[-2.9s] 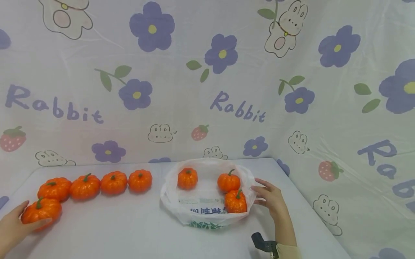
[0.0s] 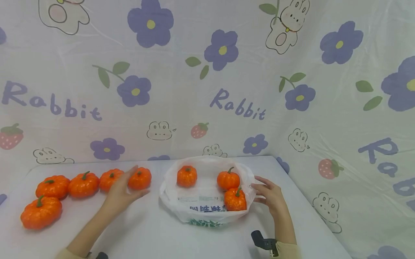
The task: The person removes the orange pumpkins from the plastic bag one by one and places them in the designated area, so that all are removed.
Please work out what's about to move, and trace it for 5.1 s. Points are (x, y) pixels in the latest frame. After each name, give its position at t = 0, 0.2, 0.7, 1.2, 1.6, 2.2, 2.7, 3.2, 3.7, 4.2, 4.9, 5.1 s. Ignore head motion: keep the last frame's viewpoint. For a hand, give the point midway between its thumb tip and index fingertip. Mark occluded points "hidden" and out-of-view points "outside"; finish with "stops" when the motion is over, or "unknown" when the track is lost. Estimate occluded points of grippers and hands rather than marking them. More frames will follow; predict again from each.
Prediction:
left hand: (153, 173) (160, 174) (176, 175) (187, 177) (198, 179) (213, 181) (224, 183) (233, 185) (236, 186) (234, 188) stops

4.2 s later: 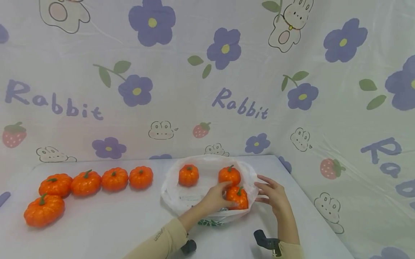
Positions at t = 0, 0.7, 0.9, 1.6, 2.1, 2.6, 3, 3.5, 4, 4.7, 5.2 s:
orange pumpkin: (237, 199) (236, 198) (235, 198) (223, 195) (209, 190) (191, 188) (175, 187) (157, 187) (137, 190) (107, 197) (93, 202)
left hand: (236, 187) (236, 189) (235, 189) (224, 186) (211, 182) (194, 181) (180, 179) (163, 181) (145, 183) (119, 190) (105, 193)

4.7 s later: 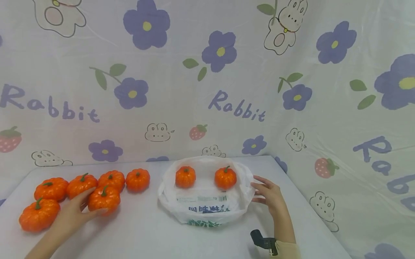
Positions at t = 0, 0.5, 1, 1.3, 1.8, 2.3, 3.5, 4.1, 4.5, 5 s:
orange pumpkin: (104, 200) (90, 205) (84, 207) (82, 207) stops
left hand: (116, 192) (101, 196) (97, 198) (96, 198) (95, 195) (97, 185) (142, 173) (164, 170) (177, 170) (188, 169)

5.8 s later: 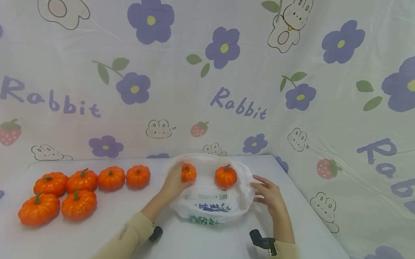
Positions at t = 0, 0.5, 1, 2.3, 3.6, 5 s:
orange pumpkin: (187, 173) (187, 173) (194, 181) (193, 186) (147, 185) (114, 196)
left hand: (194, 166) (194, 167) (201, 173) (196, 178) (153, 180) (125, 189)

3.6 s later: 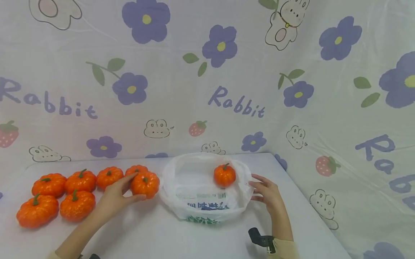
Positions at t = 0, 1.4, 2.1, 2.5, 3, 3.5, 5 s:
orange pumpkin: (145, 185) (112, 196) stops
left hand: (152, 179) (123, 189) (123, 189) (128, 179) (143, 174) (158, 171) (205, 168)

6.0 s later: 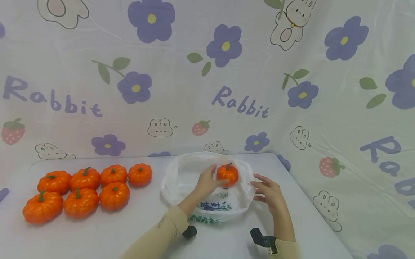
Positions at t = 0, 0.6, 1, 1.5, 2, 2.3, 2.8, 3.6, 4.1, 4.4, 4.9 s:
orange pumpkin: (227, 176) (228, 176) (228, 176) (228, 177) (223, 180) (218, 182) (207, 182) (178, 180) (157, 179) (150, 182) (146, 188)
left hand: (224, 168) (227, 169) (227, 169) (227, 169) (223, 172) (219, 174) (209, 175) (182, 174) (164, 173) (156, 175) (153, 182)

